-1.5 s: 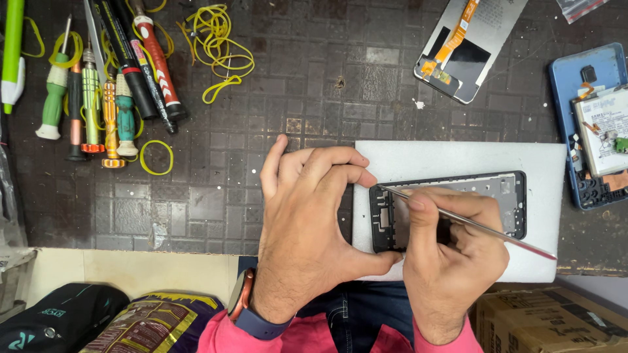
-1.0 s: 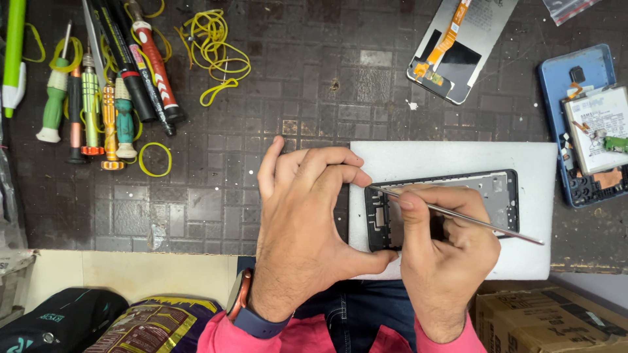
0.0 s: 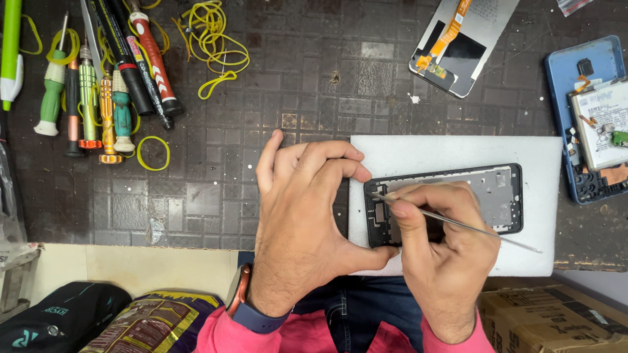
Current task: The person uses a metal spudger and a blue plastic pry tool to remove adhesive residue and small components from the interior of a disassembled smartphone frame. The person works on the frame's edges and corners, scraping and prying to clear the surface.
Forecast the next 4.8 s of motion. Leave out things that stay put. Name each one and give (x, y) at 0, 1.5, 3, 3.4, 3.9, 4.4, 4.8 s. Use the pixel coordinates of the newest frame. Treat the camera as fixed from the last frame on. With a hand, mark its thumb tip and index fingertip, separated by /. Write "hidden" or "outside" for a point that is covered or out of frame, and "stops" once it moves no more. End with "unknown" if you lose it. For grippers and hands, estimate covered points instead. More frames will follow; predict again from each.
metal tweezers: (456, 223) (416, 268) (479, 259) (489, 265) (484, 263) (501, 260) (506, 258)
black smartphone frame: (444, 205) (446, 204) (455, 203) (460, 206) stops
left hand: (390, 247)/(360, 179) (383, 245)/(364, 178) (390, 248)/(366, 183) (377, 192)/(362, 189) (376, 186)/(358, 183) (372, 163)/(358, 157) (377, 157)/(363, 159)
right hand: (395, 198)/(408, 199) (373, 231)/(392, 231) (416, 218)/(433, 222) (435, 223)/(446, 231) (436, 219)/(450, 230) (453, 215)/(460, 217) (456, 216)/(461, 216)

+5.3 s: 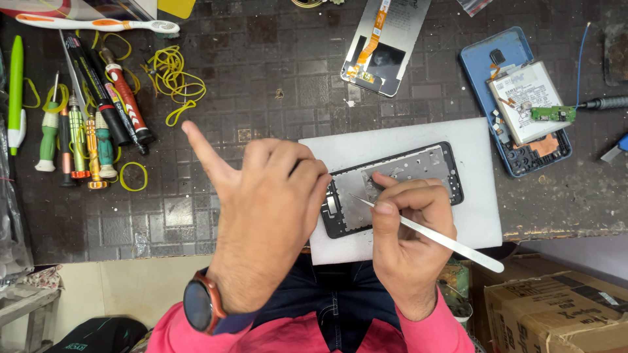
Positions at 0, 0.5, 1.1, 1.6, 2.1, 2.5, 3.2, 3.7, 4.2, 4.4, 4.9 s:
metal tweezers: (430, 233) (424, 232) (424, 235) (425, 236) (425, 235) (424, 237) (421, 241) (411, 233) (386, 233) (378, 229) (379, 229)
black smartphone frame: (390, 189) (393, 190) (394, 192) (392, 194) (392, 193) (394, 192) (397, 194) (392, 195) (380, 197) stops
left hand: (321, 178)/(315, 176) (316, 184)/(311, 195) (318, 187)/(312, 188) (312, 182)/(303, 181) (318, 185)/(312, 179) (319, 179)/(314, 180) (319, 179)/(312, 179) (306, 168)/(298, 173) (313, 187)/(302, 185) (313, 188)/(302, 187) (309, 178)/(299, 183)
right hand: (378, 197)/(391, 200) (378, 197)/(389, 201) (379, 197)/(392, 201) (380, 198)/(393, 204) (380, 197)/(394, 202) (379, 198)/(392, 204) (376, 200)/(390, 204) (365, 200)/(388, 201) (357, 205)/(367, 192) (352, 205)/(361, 193) (352, 203)/(361, 193)

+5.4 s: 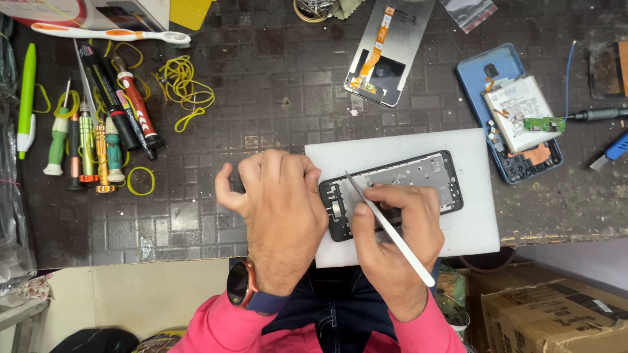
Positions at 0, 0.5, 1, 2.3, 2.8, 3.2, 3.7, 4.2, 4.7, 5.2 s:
metal tweezers: (389, 228) (381, 223) (385, 227) (393, 227) (387, 226) (374, 228) (381, 224) stops
left hand: (314, 173)/(309, 168) (316, 177)/(307, 173) (317, 189)/(310, 188) (312, 175)/(314, 177) (310, 171)/(298, 165) (319, 177)/(308, 167) (343, 223)/(317, 165) (348, 236)/(318, 174) (345, 236)/(319, 179) (346, 237)/(320, 180)
right hand: (360, 204)/(372, 192) (353, 203)/(363, 193) (357, 204)/(366, 195) (364, 205)/(374, 196) (359, 203)/(367, 196) (347, 205)/(354, 197) (350, 201)/(359, 196) (352, 202)/(363, 197) (350, 203)/(361, 200) (349, 206)/(362, 205)

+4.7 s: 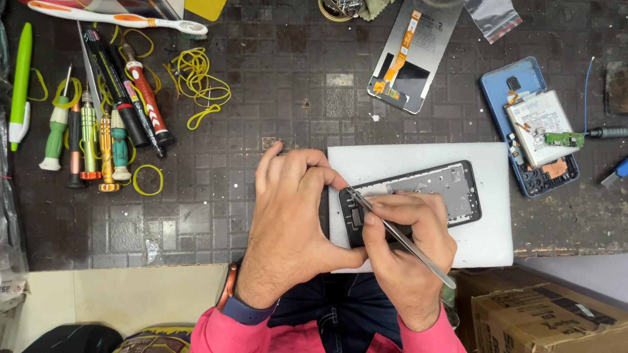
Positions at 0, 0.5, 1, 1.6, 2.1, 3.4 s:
right hand: (367, 212)/(380, 209) (365, 215)/(380, 214) (364, 214)/(377, 215) (359, 215)/(374, 222) (360, 212)/(374, 219) (365, 211)/(379, 217)

